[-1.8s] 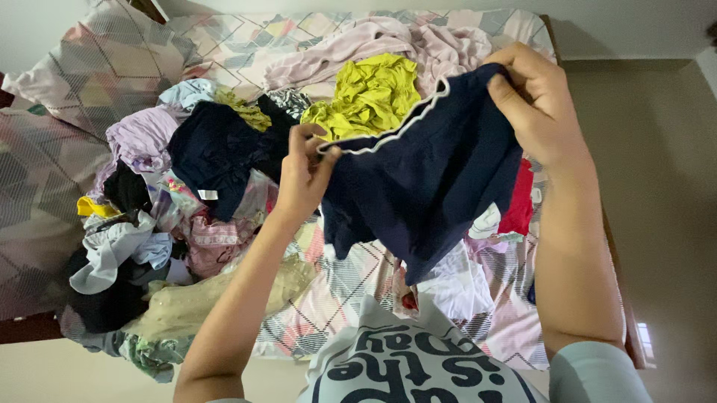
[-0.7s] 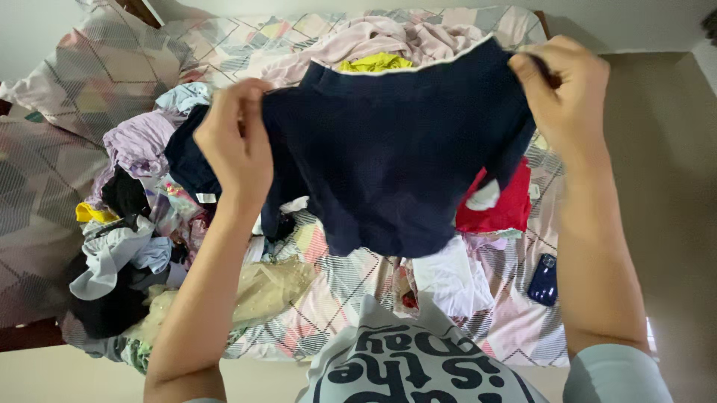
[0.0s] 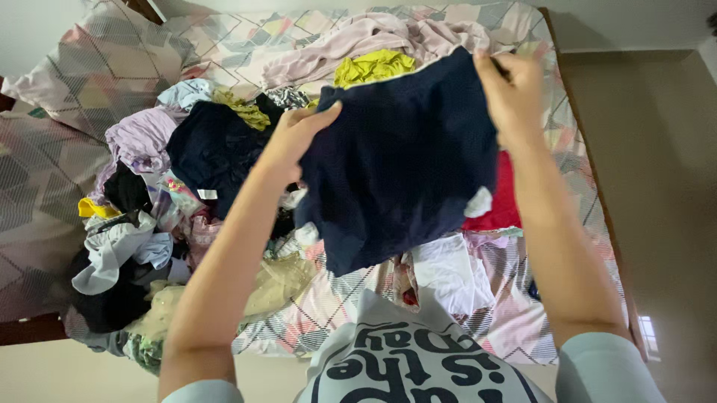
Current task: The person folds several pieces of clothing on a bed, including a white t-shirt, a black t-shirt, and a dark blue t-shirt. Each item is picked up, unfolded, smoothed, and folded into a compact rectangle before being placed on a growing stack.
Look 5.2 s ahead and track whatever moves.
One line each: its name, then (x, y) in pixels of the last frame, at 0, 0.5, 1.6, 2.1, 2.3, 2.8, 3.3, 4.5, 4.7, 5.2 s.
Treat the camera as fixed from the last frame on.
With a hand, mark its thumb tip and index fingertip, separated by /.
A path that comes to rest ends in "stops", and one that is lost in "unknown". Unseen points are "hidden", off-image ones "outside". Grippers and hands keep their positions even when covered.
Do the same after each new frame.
navy top with white trim: (398, 162) (388, 166) (414, 188) (397, 175) (403, 171) (389, 152) (398, 192) (400, 183) (379, 177) (370, 186)
left hand: (336, 111)/(331, 124) (385, 109)/(390, 119) (398, 206)/(385, 189) (337, 179)/(322, 166) (335, 167)/(331, 153) (353, 136)/(332, 107) (365, 213)/(378, 192) (328, 174)/(342, 182) (344, 177)/(385, 166) (327, 183)/(358, 165)
right hand: (475, 54)/(485, 87) (394, 131)/(375, 100) (402, 151)/(391, 121) (459, 139)/(458, 101) (464, 136)/(474, 112) (412, 97)/(403, 107) (429, 67)/(417, 77) (420, 172)/(410, 148) (401, 177)/(384, 151) (401, 185)/(407, 150)

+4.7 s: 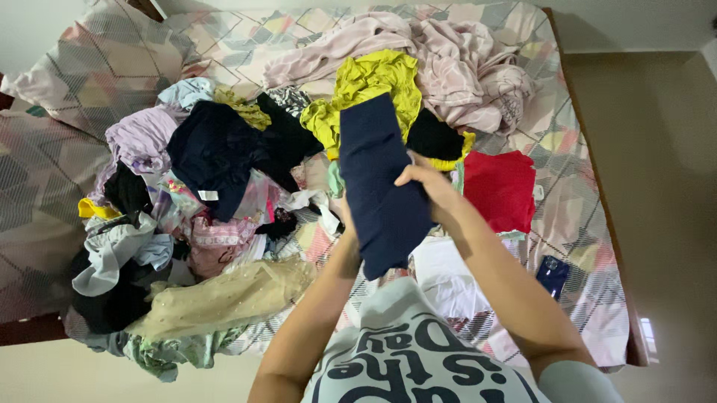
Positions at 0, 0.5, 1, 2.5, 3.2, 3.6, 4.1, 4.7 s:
navy top with white trim: (381, 185) (372, 195) (372, 197) (431, 214) (441, 259) (450, 264) stops
left hand: (345, 180)/(386, 168) (328, 185)/(359, 167) (360, 171)/(351, 165) (430, 241)/(399, 211) (399, 276)/(394, 271) (360, 275)/(355, 270) (278, 254)/(267, 250) (255, 216)/(245, 208)
right hand: (403, 182)/(386, 154) (402, 189)/(409, 153) (390, 216)/(393, 186) (438, 241)/(451, 222) (455, 283)/(479, 268) (439, 269)/(448, 254) (403, 272)/(400, 267) (393, 282)/(394, 275)

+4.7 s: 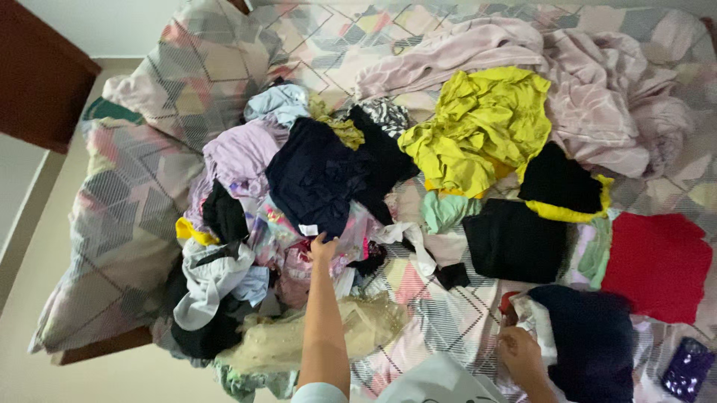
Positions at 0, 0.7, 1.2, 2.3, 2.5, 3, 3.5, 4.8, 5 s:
plain navy long garment: (314, 176) (313, 175) (347, 170) outside outside (695, 401) (652, 324) (505, 261) (530, 283)
pale blue floral dress: (282, 233) (285, 229) (334, 232) (424, 364) stops
left hand: (338, 237)/(327, 227) (328, 230)/(325, 227) (422, 245)/(423, 247) (531, 273)/(535, 273) (531, 265)/(527, 259) outside (546, 269)/(544, 236) (459, 237)/(475, 217) (429, 220)/(441, 199)
right hand: (499, 341)/(499, 332) (492, 320)/(490, 311) (458, 269)/(467, 237) outside outside (611, 366)/(647, 298) outside (623, 258)/(568, 230) outside/(691, 170)

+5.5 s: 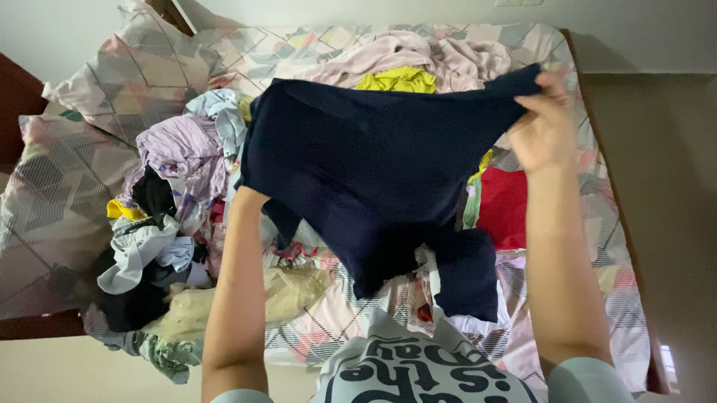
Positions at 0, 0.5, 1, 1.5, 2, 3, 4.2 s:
plain navy long garment: (370, 174) (387, 217) (370, 229) (389, 212) (401, 231) (392, 233) (398, 224)
left hand: (285, 151)/(289, 138) (334, 212)/(343, 201) (372, 190)/(361, 192) (349, 189)/(344, 190) (398, 192)/(406, 196) (386, 199)/(387, 199) (396, 211)/(393, 199)
right hand: (520, 101)/(542, 80) (555, 118)/(574, 108) (433, 219)/(420, 171) (435, 173)/(455, 170) (413, 189)/(408, 169) (403, 220)/(408, 193) (430, 203)/(425, 182)

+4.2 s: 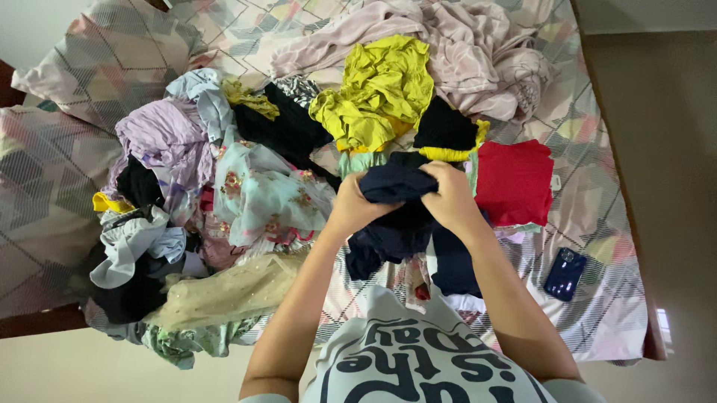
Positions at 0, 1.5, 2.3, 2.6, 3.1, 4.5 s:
plain navy long garment: (392, 213) (400, 211) (404, 216) (395, 214) (406, 216) (393, 224)
left hand: (390, 199)/(385, 186) (383, 200)/(381, 178) (389, 204)/(382, 193) (377, 175)/(372, 168) (399, 206)/(391, 188) (379, 198)/(383, 192)
right hand: (425, 189)/(418, 167) (428, 176)/(423, 168) (425, 184)/(434, 192) (400, 209)/(420, 200) (423, 188)/(417, 190) (399, 218)/(399, 208)

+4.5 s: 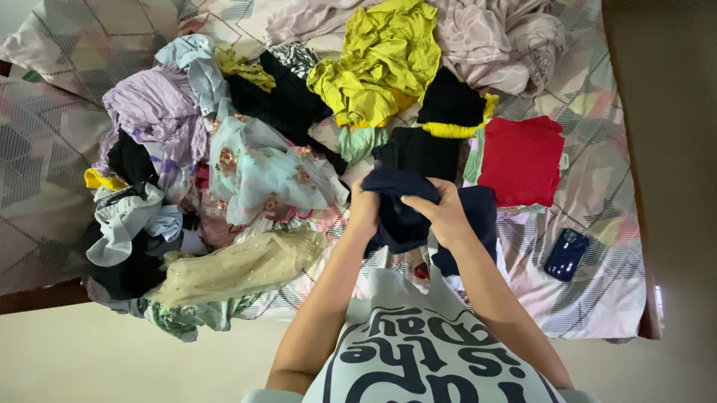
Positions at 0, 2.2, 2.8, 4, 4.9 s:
plain navy long garment: (398, 207) (358, 196) (403, 188) (411, 199) (422, 183)
left hand: (383, 178)/(387, 172) (265, 160)/(292, 150) (375, 188)/(377, 159) (367, 157)/(370, 133) (484, 243)/(495, 222)
right hand: (404, 202)/(404, 191) (648, 95)/(667, 72) (445, 138)/(446, 155) (432, 167)/(430, 152) (413, 182)/(407, 173)

